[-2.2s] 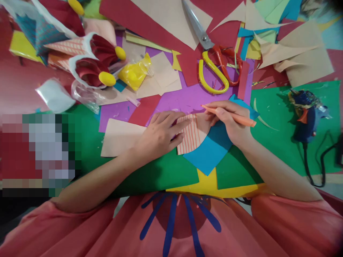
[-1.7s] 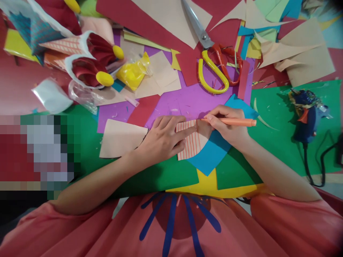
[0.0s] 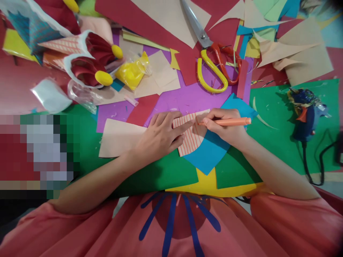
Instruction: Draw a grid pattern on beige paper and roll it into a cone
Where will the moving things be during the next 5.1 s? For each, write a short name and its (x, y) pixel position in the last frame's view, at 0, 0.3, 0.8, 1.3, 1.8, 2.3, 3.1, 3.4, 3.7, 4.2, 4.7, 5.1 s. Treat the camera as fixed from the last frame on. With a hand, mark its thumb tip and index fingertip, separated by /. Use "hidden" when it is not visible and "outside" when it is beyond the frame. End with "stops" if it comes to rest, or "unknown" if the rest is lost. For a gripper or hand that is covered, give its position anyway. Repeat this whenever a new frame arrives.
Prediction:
orange marker pen: (225, 122) (236, 120) (226, 124) (228, 121) (224, 125) (224, 126) (230, 118) stops
right hand: (201, 120)/(207, 128) (210, 116)/(210, 126) (200, 120)/(208, 129) (202, 121)/(210, 130) (201, 127)/(215, 134) (202, 130)/(219, 136) (202, 112)/(209, 122) (201, 113)/(209, 122) (202, 112)/(209, 121) (203, 116)/(213, 125) (203, 115)/(213, 125) (203, 118)/(213, 127)

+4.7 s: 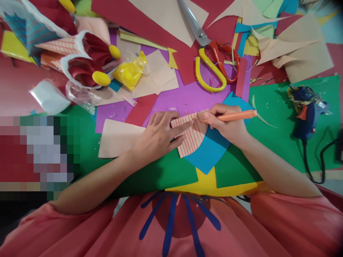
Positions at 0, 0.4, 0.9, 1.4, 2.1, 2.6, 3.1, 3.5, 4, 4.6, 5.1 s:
orange marker pen: (229, 117) (227, 119) (229, 118) (228, 119) (224, 124) (232, 119) (233, 114) stops
right hand: (202, 114)/(212, 124) (202, 117)/(212, 127) (202, 117)/(213, 126) (202, 120)/(213, 128) (203, 127)/(218, 132) (205, 119)/(214, 128) (205, 108)/(213, 119) (204, 108)/(213, 119) (204, 108)/(212, 119) (205, 114)/(217, 122) (203, 111)/(213, 121)

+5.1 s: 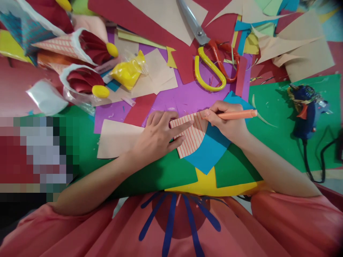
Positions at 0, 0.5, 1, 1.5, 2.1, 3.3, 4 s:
left hand: (182, 133)/(191, 122) (182, 133)/(191, 122) (182, 133)/(192, 123) (182, 133)/(192, 123) (182, 133)/(192, 123) (186, 139)/(194, 126) (187, 139)/(193, 126)
right hand: (203, 111)/(213, 121) (207, 113)/(217, 123) (205, 116)/(215, 125) (205, 119)/(215, 128) (206, 121)/(217, 128) (207, 106)/(217, 117) (208, 109)/(219, 119)

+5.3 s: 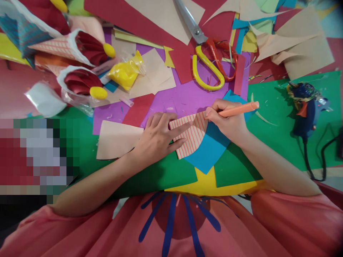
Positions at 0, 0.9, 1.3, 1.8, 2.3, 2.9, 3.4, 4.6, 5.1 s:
orange marker pen: (233, 111) (228, 114) (244, 102) (236, 111) (229, 114) (227, 114) (227, 115) (229, 112) (229, 112)
beige paper with orange stripes: (189, 133) (188, 134) (189, 134) (185, 139) stops
left hand: (185, 137)/(190, 123) (184, 137)/(191, 123) (184, 138)/(189, 124) (183, 138)/(197, 127) (183, 142)/(197, 132) stops
right hand: (206, 109)/(220, 119) (207, 120)/(219, 125) (211, 100)/(218, 115) (205, 106)/(211, 110) (202, 111)/(215, 120) (202, 113)/(215, 120) (203, 115)/(215, 122) (204, 111)/(216, 119) (204, 110)/(216, 119)

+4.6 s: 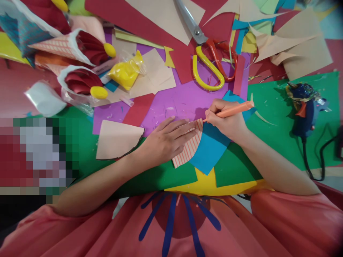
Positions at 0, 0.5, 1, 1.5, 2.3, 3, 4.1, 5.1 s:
orange marker pen: (229, 112) (229, 112) (229, 112) (245, 107) (224, 121) (229, 132) (224, 116) (224, 116)
beige paper with orange stripes: (185, 141) (185, 141) (185, 141) (186, 140) (185, 130) (181, 126) (182, 132) (183, 133)
left hand: (185, 140)/(198, 132) (185, 140)/(197, 132) (185, 140)/(197, 132) (184, 142)/(198, 130) (183, 131)/(180, 100) (172, 122)/(175, 119) (183, 136)/(196, 127) (182, 136)/(195, 127)
right hand: (204, 111)/(216, 119) (204, 110)/(216, 119) (204, 110)/(216, 119) (219, 94)/(215, 108) (200, 119)/(198, 110) (199, 133)/(195, 128) (203, 111)/(208, 119) (202, 112)/(211, 121)

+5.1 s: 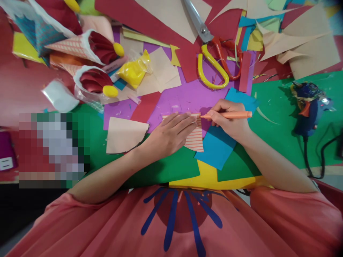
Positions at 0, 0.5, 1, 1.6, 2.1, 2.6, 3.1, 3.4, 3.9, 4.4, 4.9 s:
beige paper with orange stripes: (187, 130) (187, 126) (187, 126) (186, 122) (185, 122) (185, 122) (182, 116) stops
left hand: (186, 133)/(199, 124) (184, 130)/(196, 118) (185, 129)/(196, 118) (185, 128)/(195, 115) (184, 128)/(195, 119) (186, 131)/(196, 118) (184, 127)/(193, 120) (185, 128)/(194, 120) (183, 128)/(194, 120) (184, 128)/(194, 122) (187, 134)/(198, 126)

